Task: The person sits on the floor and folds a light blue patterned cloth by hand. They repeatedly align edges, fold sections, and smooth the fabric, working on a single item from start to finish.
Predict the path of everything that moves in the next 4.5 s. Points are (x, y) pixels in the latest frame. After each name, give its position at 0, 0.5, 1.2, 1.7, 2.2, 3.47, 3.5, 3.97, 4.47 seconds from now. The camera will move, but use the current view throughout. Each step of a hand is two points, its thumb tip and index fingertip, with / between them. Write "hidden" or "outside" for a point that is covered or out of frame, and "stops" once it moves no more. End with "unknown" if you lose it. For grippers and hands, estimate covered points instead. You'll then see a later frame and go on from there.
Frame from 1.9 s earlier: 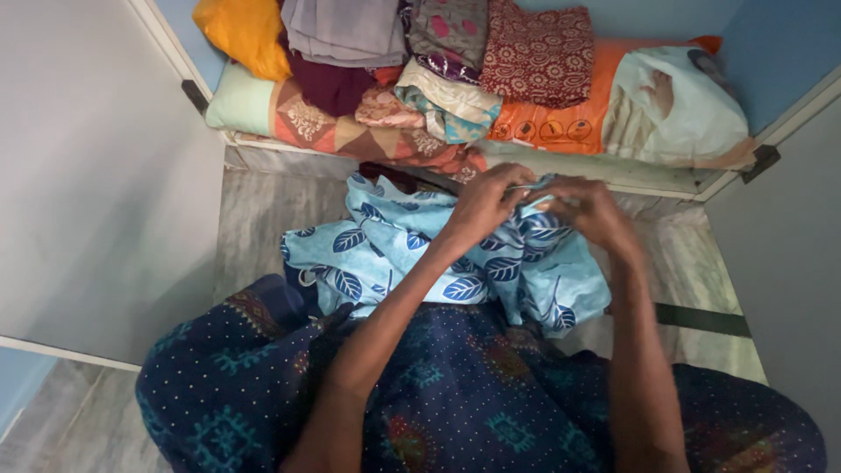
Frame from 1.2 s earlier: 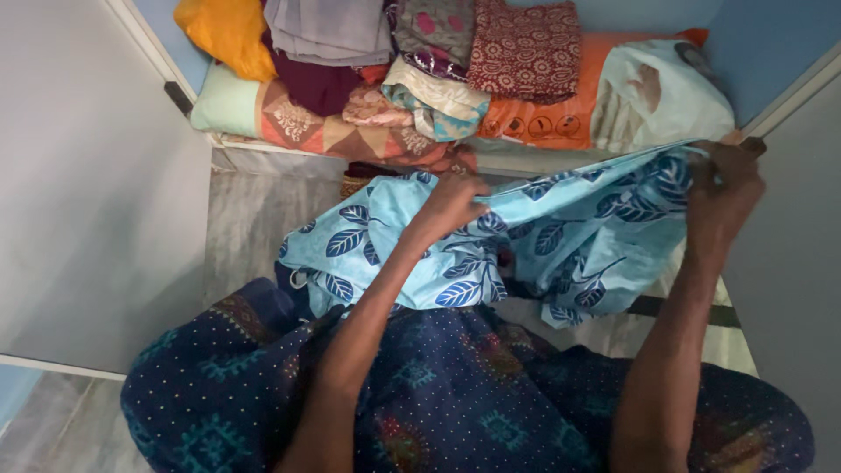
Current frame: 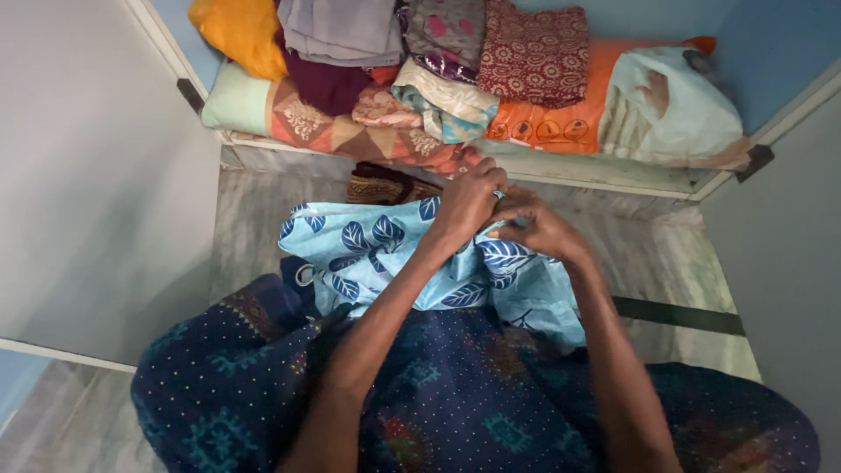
light blue leaf-patterned curtain: (460, 265) (463, 251) (526, 237) (536, 238) (471, 272) (522, 236) (525, 235) (540, 235) (554, 245)
left hand: (493, 194)/(500, 187) (482, 198)/(475, 182) (454, 197)/(453, 179) (450, 185)/(454, 166) (498, 203)/(508, 197) (477, 202)/(476, 168) (477, 203)/(476, 170) (519, 210)/(521, 185) (529, 241)/(538, 199)
right hand: (496, 238)/(487, 224) (533, 213)/(525, 199) (698, 173)/(704, 158) (732, 186)/(743, 176) (496, 256)/(484, 247) (637, 175)/(643, 160) (643, 174)/(649, 160) (674, 173)/(681, 155) (684, 182)/(694, 161)

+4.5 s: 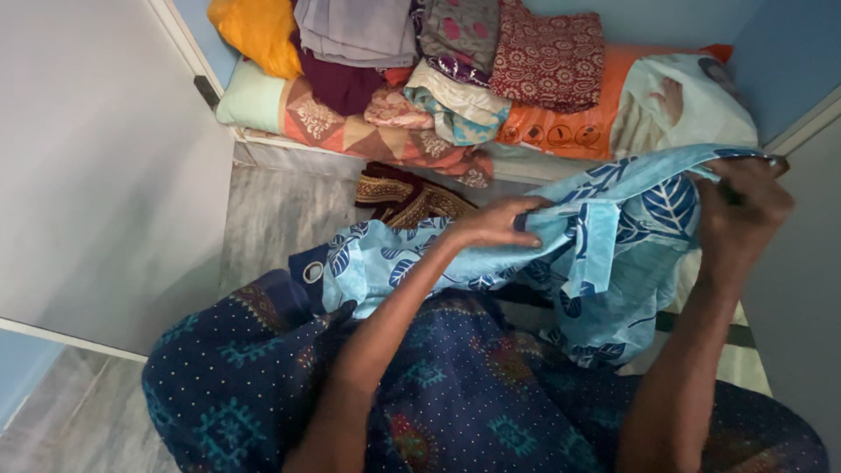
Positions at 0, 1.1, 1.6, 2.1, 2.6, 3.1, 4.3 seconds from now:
light blue leaf-patterned curtain: (565, 250) (577, 235) (574, 237) (507, 280) (508, 281) (544, 250) (691, 219)
left hand: (540, 245)/(550, 203) (413, 176)/(415, 162) (459, 152)/(453, 144) (513, 192)/(508, 176) (539, 200)/(526, 195) (501, 205)/(498, 198) (595, 276)/(600, 225)

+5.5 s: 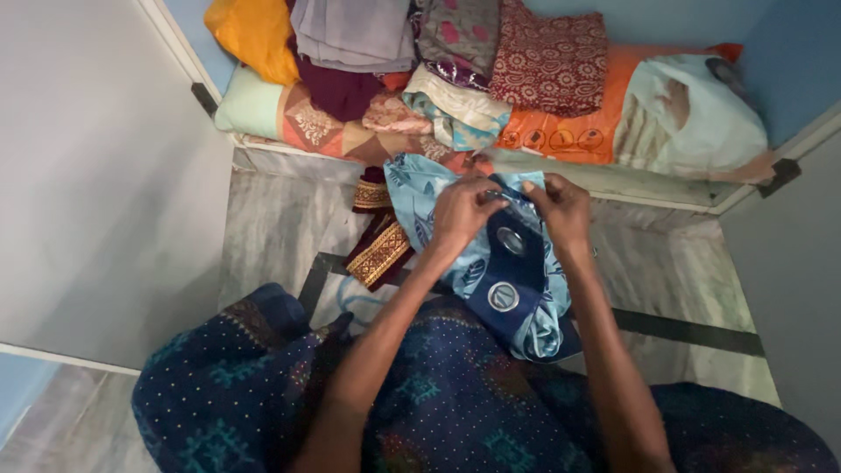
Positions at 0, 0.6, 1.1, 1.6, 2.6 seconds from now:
light blue leaf-patterned curtain: (499, 260) (489, 260) (491, 253) (488, 237) (494, 253)
left hand: (504, 207)/(495, 192) (503, 197)/(491, 184) (500, 194)/(495, 167) (502, 278)/(501, 275) (505, 195)/(504, 173)
right hand: (526, 181)/(535, 193) (539, 188)/(534, 192) (556, 179)/(572, 197) (562, 182)/(572, 191) (512, 216)/(521, 200)

